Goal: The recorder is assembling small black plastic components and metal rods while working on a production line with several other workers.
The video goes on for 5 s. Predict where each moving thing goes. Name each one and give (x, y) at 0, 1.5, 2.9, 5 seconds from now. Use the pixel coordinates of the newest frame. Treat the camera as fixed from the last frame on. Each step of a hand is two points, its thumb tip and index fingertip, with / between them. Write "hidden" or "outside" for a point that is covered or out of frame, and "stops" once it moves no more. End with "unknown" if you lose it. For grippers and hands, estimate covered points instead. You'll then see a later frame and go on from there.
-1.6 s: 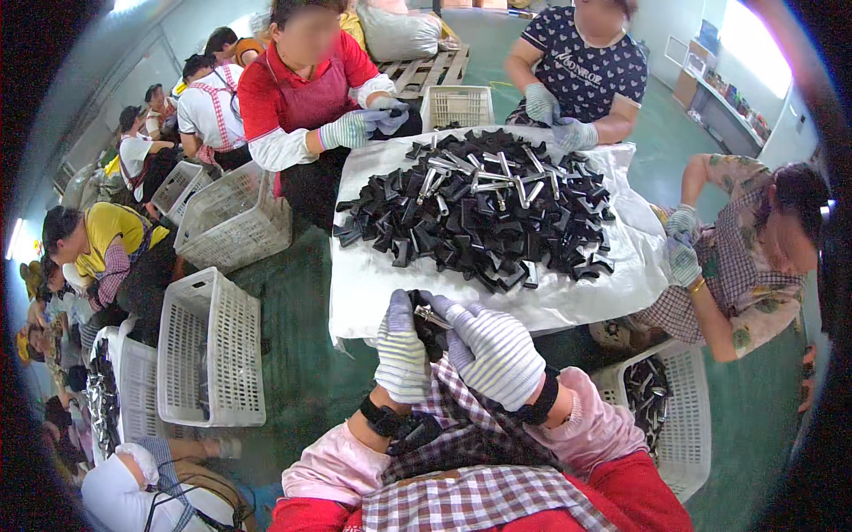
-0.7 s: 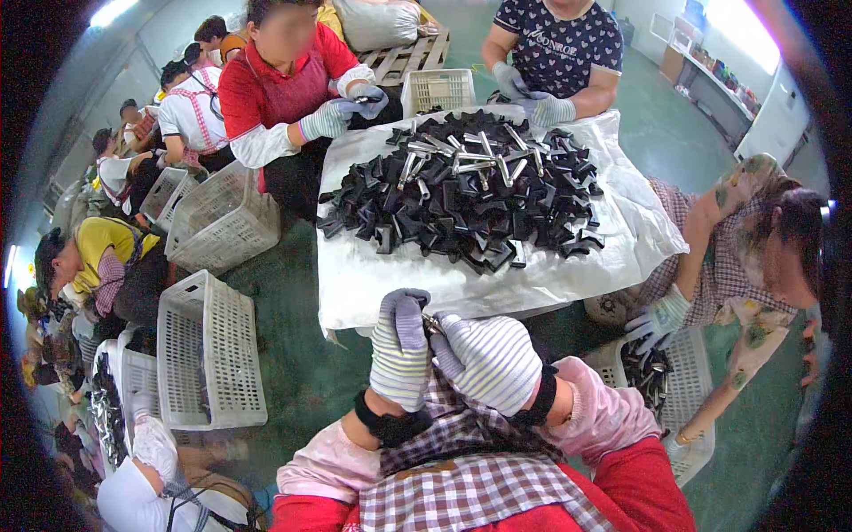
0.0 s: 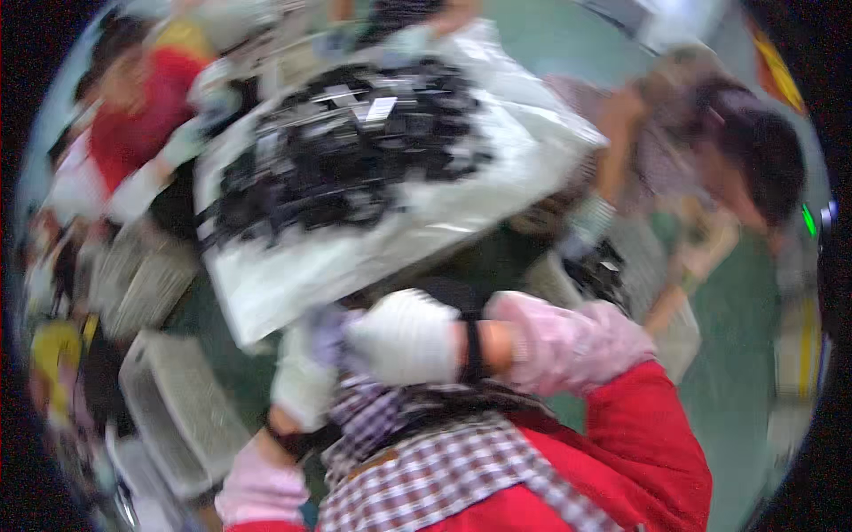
black plastic component: hidden (357, 312) (253, 274) (392, 291)
left hand: (340, 321)/(341, 314) (364, 276)/(357, 264) (252, 239)/(254, 236) (412, 279)/(402, 249)
right hand: (370, 357)/(383, 352) (602, 377)/(601, 376) (541, 328)/(535, 320) (508, 329)/(508, 320)

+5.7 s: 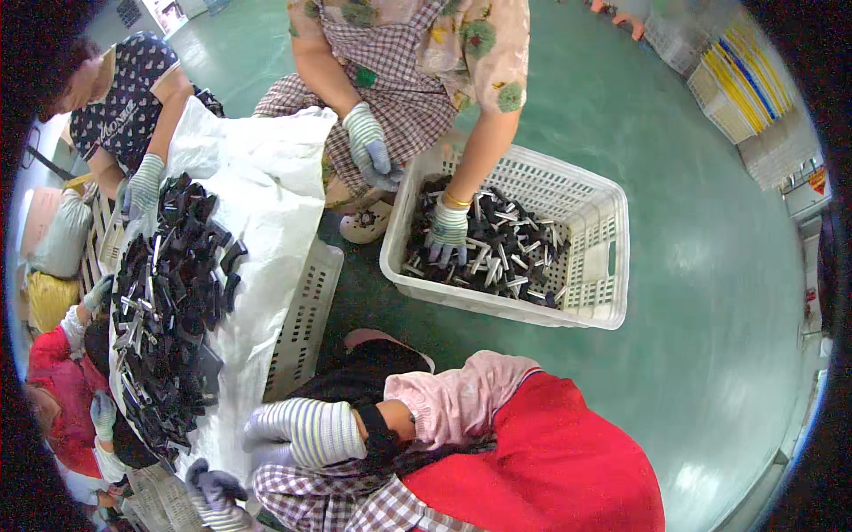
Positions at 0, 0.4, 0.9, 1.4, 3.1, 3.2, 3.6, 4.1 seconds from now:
black plastic component: (222, 487) (217, 506) (210, 505) (214, 498) (221, 479) (222, 479) (233, 480) (237, 466)
left hand: (206, 472)/(205, 457) (191, 487)/(198, 481) (186, 480)/(195, 477) (188, 483)/(200, 484) (197, 469)/(206, 466) (199, 468)/(209, 467) (210, 471)/(223, 467) (239, 469)/(229, 459)
right hand: (267, 456)/(252, 444) (268, 428)/(261, 418) (219, 387)/(211, 380) (216, 389)/(208, 382) (270, 393)/(259, 387) (260, 379)/(250, 371) (163, 334)/(150, 332) (160, 397)/(146, 378)

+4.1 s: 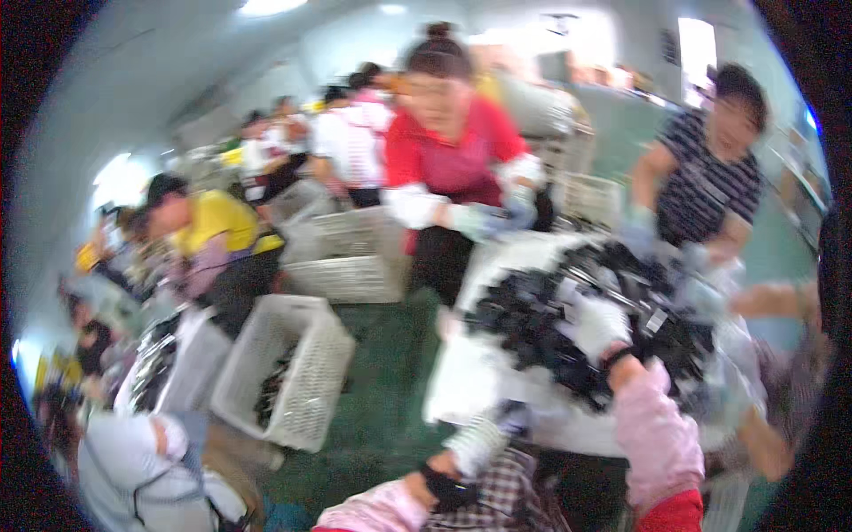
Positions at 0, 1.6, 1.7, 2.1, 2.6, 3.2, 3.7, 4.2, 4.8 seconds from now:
black plastic component: (513, 418) (539, 456) (540, 456) (538, 450) (564, 456) hidden hidden hidden hidden
metal rod: hidden (539, 463) (539, 462) (545, 446) (581, 467) hidden hidden hidden hidden
left hand: (516, 423)/(512, 404) (541, 438)/(543, 458) (541, 438)/(543, 456) (546, 432)/(548, 449) (562, 433)/(568, 438) (548, 432)/(551, 431) (524, 374)/(521, 372) (512, 361)/(499, 343) (517, 359)/(516, 342)
right hand: (564, 327)/(574, 307) (534, 483)/(542, 473) (533, 481)/(540, 474) (537, 468)/(545, 463) (589, 482)/(596, 465) outside (669, 465)/(672, 452) (656, 325)/(649, 316) (644, 345)/(647, 330)

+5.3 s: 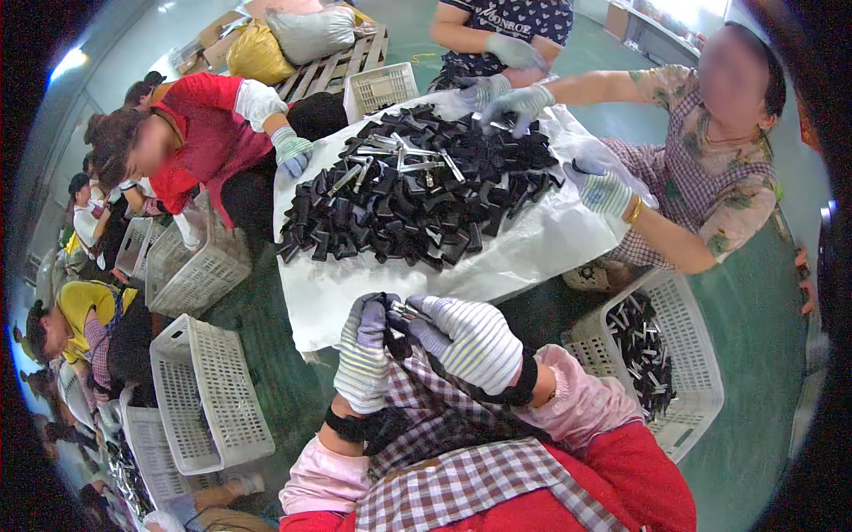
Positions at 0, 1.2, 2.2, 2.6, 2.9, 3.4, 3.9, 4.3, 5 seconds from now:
left hand: (380, 303)/(396, 299) (419, 386)/(419, 364) (412, 296)/(411, 315) (395, 273)/(398, 276) (326, 263)/(309, 250) (312, 256)/(295, 230) (338, 266)/(328, 243) (333, 274)/(322, 256) (391, 274)/(391, 258)
right hand: (420, 324)/(419, 304) (391, 414)/(404, 407) (643, 365)/(644, 358) (657, 404)/(656, 394) (622, 316)/(618, 307) (459, 164)/(437, 149) (459, 159)/(453, 149) (464, 196)/(458, 183) (400, 278)/(407, 255)

